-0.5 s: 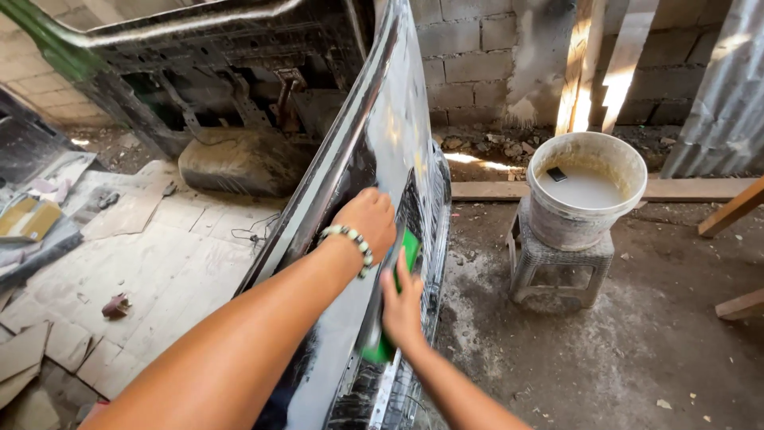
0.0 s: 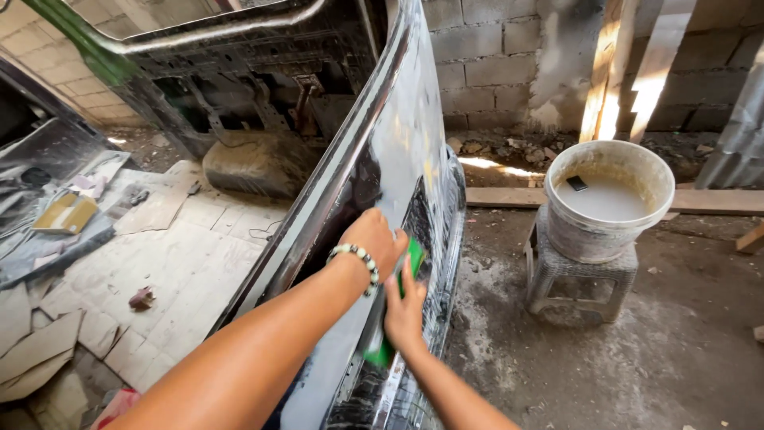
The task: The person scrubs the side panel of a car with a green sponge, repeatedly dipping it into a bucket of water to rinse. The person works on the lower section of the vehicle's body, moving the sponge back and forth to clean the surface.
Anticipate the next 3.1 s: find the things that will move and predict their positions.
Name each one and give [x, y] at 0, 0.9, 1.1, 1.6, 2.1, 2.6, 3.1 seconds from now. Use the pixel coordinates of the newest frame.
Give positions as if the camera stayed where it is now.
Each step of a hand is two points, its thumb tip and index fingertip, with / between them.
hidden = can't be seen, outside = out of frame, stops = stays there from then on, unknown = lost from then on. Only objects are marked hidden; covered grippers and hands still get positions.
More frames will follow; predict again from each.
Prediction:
green sanding sponge block: [394, 302] [414, 271] [400, 312] [385, 343] [401, 293] [403, 286] [389, 328]
small blue sponge: hidden [373, 306] [370, 310] [367, 303] [370, 306] [367, 309] [330, 389]
left hand: [387, 260]/[396, 232] [367, 286]/[368, 274] [365, 288]/[366, 276] [360, 284]/[362, 271] [365, 286]/[364, 276] [361, 291]/[358, 285] [322, 370]/[321, 358]
right hand: [389, 280]/[408, 256] [411, 243]/[427, 226] [397, 287]/[417, 264] [379, 323]/[400, 293] [396, 269]/[412, 247] [399, 270]/[417, 249] [387, 302]/[410, 275]

